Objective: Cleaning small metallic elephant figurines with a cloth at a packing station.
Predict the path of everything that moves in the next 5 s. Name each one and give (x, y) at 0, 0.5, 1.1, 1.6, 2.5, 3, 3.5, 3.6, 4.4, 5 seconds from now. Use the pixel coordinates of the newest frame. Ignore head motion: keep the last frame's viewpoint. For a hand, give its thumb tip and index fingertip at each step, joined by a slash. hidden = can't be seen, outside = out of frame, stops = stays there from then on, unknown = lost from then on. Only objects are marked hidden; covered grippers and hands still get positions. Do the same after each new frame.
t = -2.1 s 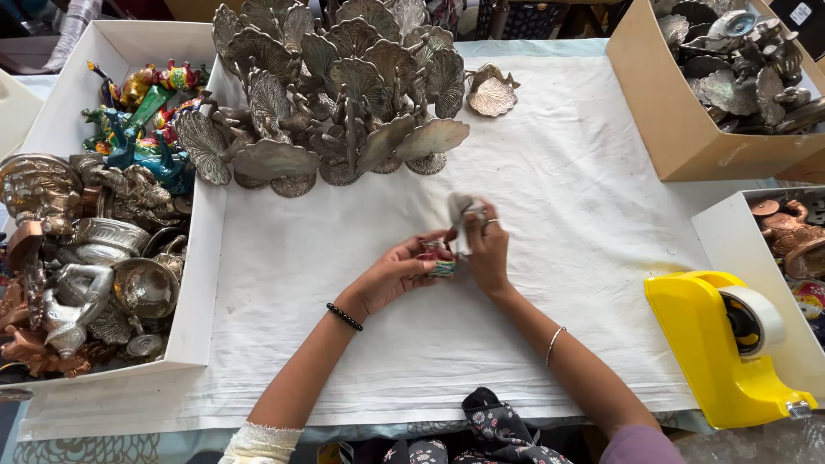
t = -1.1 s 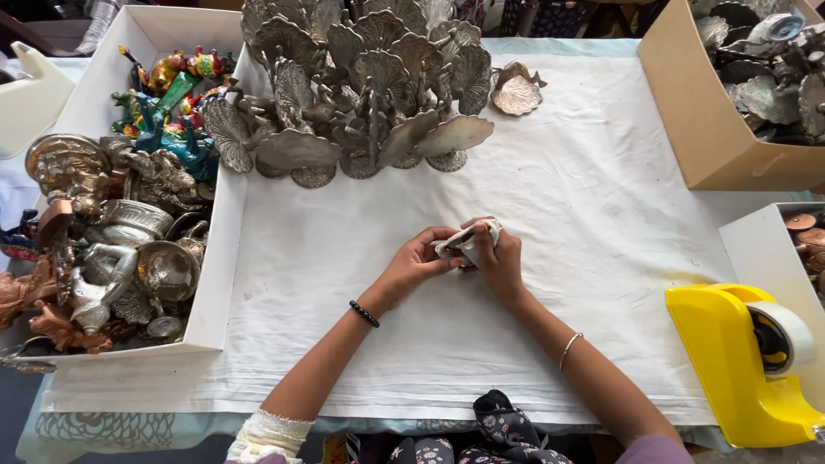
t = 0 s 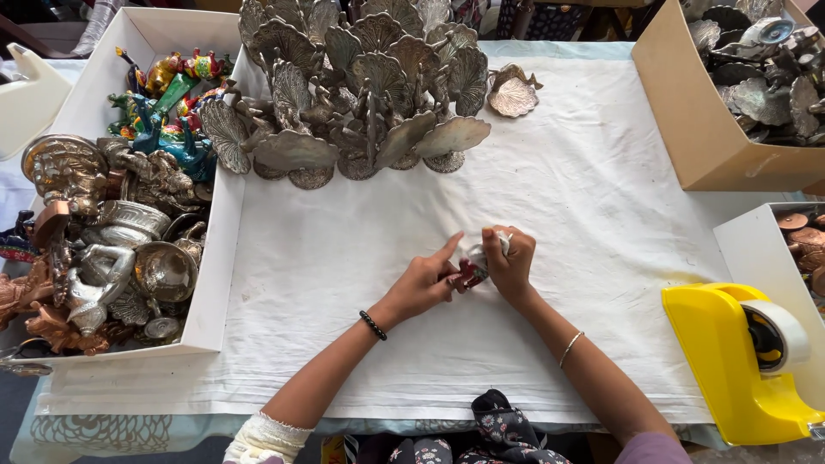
small red and green elephant figurine: (467, 275) (466, 278) (464, 282) (463, 279) (460, 274) (458, 273) (458, 266) (458, 265) (458, 254) (445, 236)
small white cleaning cloth: (487, 250) (437, 246) (470, 248) (429, 243) (456, 265) (453, 261) (462, 246) (463, 245) (467, 242) hidden
left hand: (461, 282)/(466, 232) (433, 242)/(436, 252) (457, 265)/(449, 286) (437, 251)/(441, 264) (449, 256)/(448, 282) (435, 258)/(442, 277) (445, 254)/(455, 269) (448, 255)/(456, 268) (451, 262)/(454, 251) (422, 233)/(421, 252)
right hand: (487, 227)/(495, 256) (442, 269)/(431, 236) (460, 245)/(465, 253) (441, 266)/(435, 240) (437, 272)/(453, 252) (436, 270)/(452, 257) (450, 249)/(461, 249) (450, 247)/(461, 250) (459, 237)/(467, 257) (442, 389)/(465, 338)

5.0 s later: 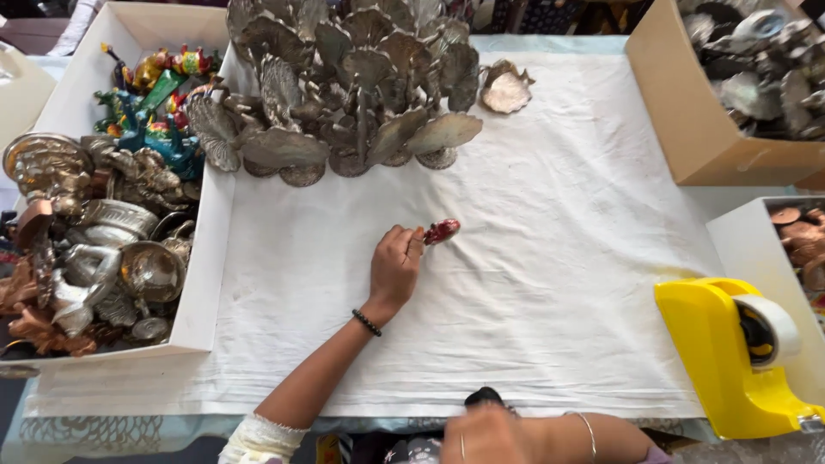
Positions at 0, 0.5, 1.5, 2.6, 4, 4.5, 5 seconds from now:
small red and green elephant figurine: (441, 232) (445, 237) (454, 240) (447, 240) (431, 233) (440, 251) (459, 241)
small white cleaning cloth: hidden hidden hidden (447, 227) (477, 193) (453, 249) (470, 276)
left hand: (418, 229)/(417, 248) (423, 229)/(423, 254) (449, 247)/(436, 245) (444, 247)/(441, 225) (413, 221)/(414, 244) (421, 232)/(418, 245) (451, 261)/(449, 218)

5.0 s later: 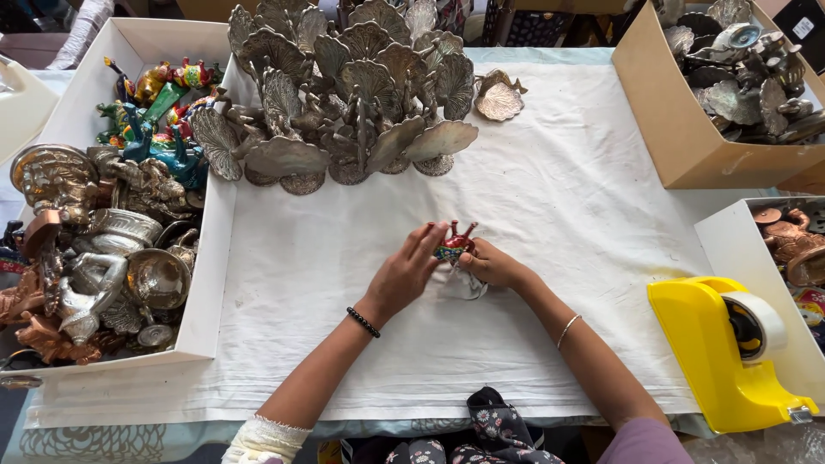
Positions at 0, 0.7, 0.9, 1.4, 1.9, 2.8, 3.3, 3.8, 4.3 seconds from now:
small red and green elephant figurine: (452, 246) (399, 179) (399, 179) (404, 183) (440, 244) (437, 247) (446, 247) (416, 261) (419, 262)
small white cleaning cloth: (464, 281) (459, 233) (444, 240) (441, 238) (435, 214) (450, 239) (461, 230) (426, 254) (427, 255)
left hand: (446, 265)/(443, 222) (420, 238)/(405, 213) (421, 246)/(414, 219) (411, 213)/(396, 181) (427, 264)/(426, 244) (437, 267)/(429, 228) (436, 267)/(431, 241) (412, 240)/(413, 265) (408, 241)/(409, 275)
right hand: (461, 256)/(456, 261) (471, 213)/(467, 234) (454, 222)/(451, 237) (449, 223)/(451, 239) (460, 229)/(453, 203) (465, 247)/(447, 224) (470, 226)/(465, 210) (427, 285)/(421, 239) (435, 267)/(426, 248)

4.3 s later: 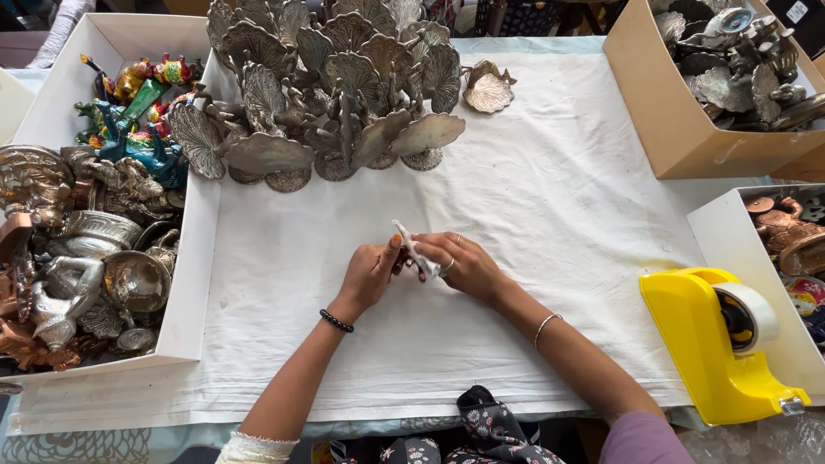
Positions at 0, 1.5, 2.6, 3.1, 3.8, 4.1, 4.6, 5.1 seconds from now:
small red and green elephant figurine: (407, 260) (413, 235) (407, 247) (421, 266) (419, 271) (418, 273) (417, 277) hidden
small white cleaning cloth: (416, 253) (437, 214) (461, 205) (485, 192) (416, 286) (427, 275) (426, 261) (435, 273)
left hand: (397, 239)/(399, 273) (412, 242)/(405, 237) (410, 238)/(400, 224) (430, 285)/(421, 238) (392, 262)/(397, 249) (409, 274)/(412, 258) (424, 281)/(420, 274) (426, 281)/(427, 277)
right hand: (424, 265)/(414, 246) (441, 231)/(444, 209) (463, 211)/(473, 186) (491, 200)/(494, 196) (422, 309)/(430, 284) (424, 262)/(436, 250) (426, 249)/(415, 219) (428, 253)/(417, 217)

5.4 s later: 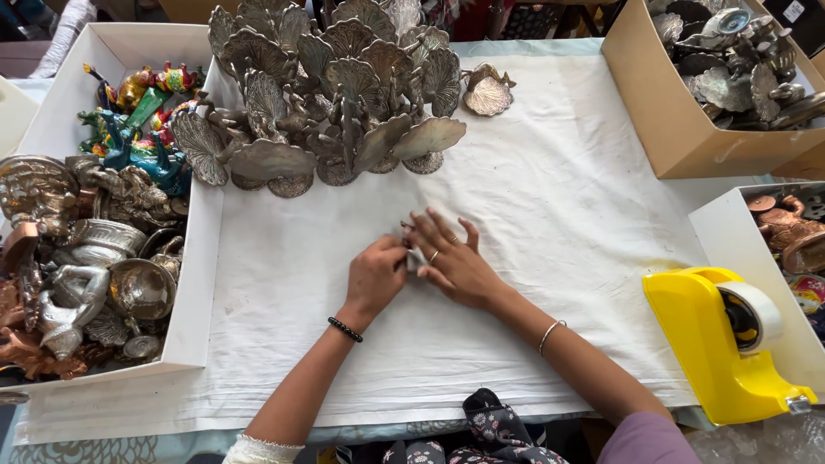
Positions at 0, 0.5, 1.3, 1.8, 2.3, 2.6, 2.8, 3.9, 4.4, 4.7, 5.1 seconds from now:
small white cleaning cloth: (415, 259) (439, 279) (440, 270) (432, 242) (430, 278) (432, 250) (432, 253) (434, 270) (426, 283) (441, 259) (432, 277)
left hand: (409, 260)/(409, 256) (419, 266)/(423, 262) (419, 284)/(423, 281) (422, 271)/(421, 265) (413, 271)/(418, 266) (424, 273)/(423, 266) (419, 274)/(414, 266) (417, 277)/(417, 272) (415, 275)/(412, 276) (423, 281)/(422, 275) (415, 279)/(414, 276)
right hand: (421, 262)/(414, 222) (429, 251)/(421, 218) (436, 243)/(436, 221) (436, 241)/(435, 207) (424, 262)/(409, 224) (434, 246)/(437, 208) (415, 274)/(411, 231) (435, 251)/(423, 221) (421, 264)/(413, 228) (443, 239)/(439, 207) (429, 252)/(422, 217)

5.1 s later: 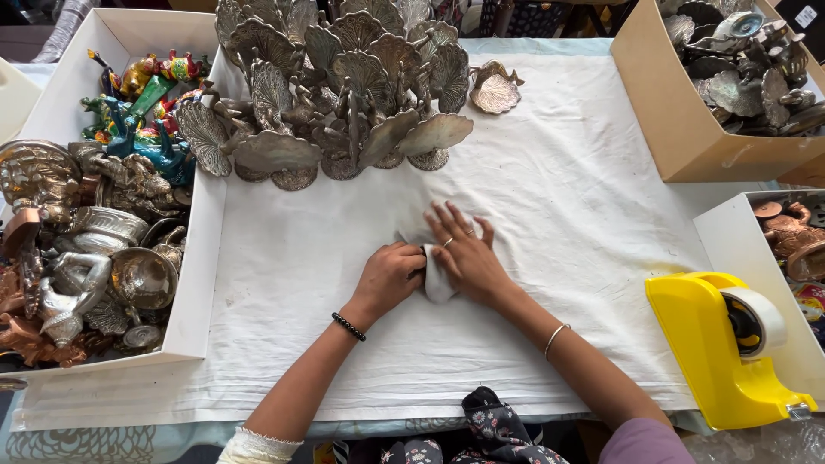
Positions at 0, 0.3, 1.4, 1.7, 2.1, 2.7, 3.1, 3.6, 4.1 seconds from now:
small white cleaning cloth: (437, 273) (443, 268) (446, 235) (421, 223) (427, 225) (435, 235) (440, 241) stops
left hand: (420, 274)/(419, 271) (429, 275)/(427, 269) (425, 261)/(421, 260) (417, 251)/(419, 244) (414, 247)/(412, 239) (421, 246)/(419, 239) (425, 248)/(419, 228) (417, 250)/(419, 235) (413, 250)/(425, 236)
right hand: (434, 248)/(428, 212) (442, 240)/(443, 204) (419, 257)/(420, 213) (433, 249)/(438, 204) (456, 248)/(432, 213) (446, 254)/(429, 222) (444, 253)/(430, 230) (438, 248)/(431, 235) (438, 250)/(433, 235)

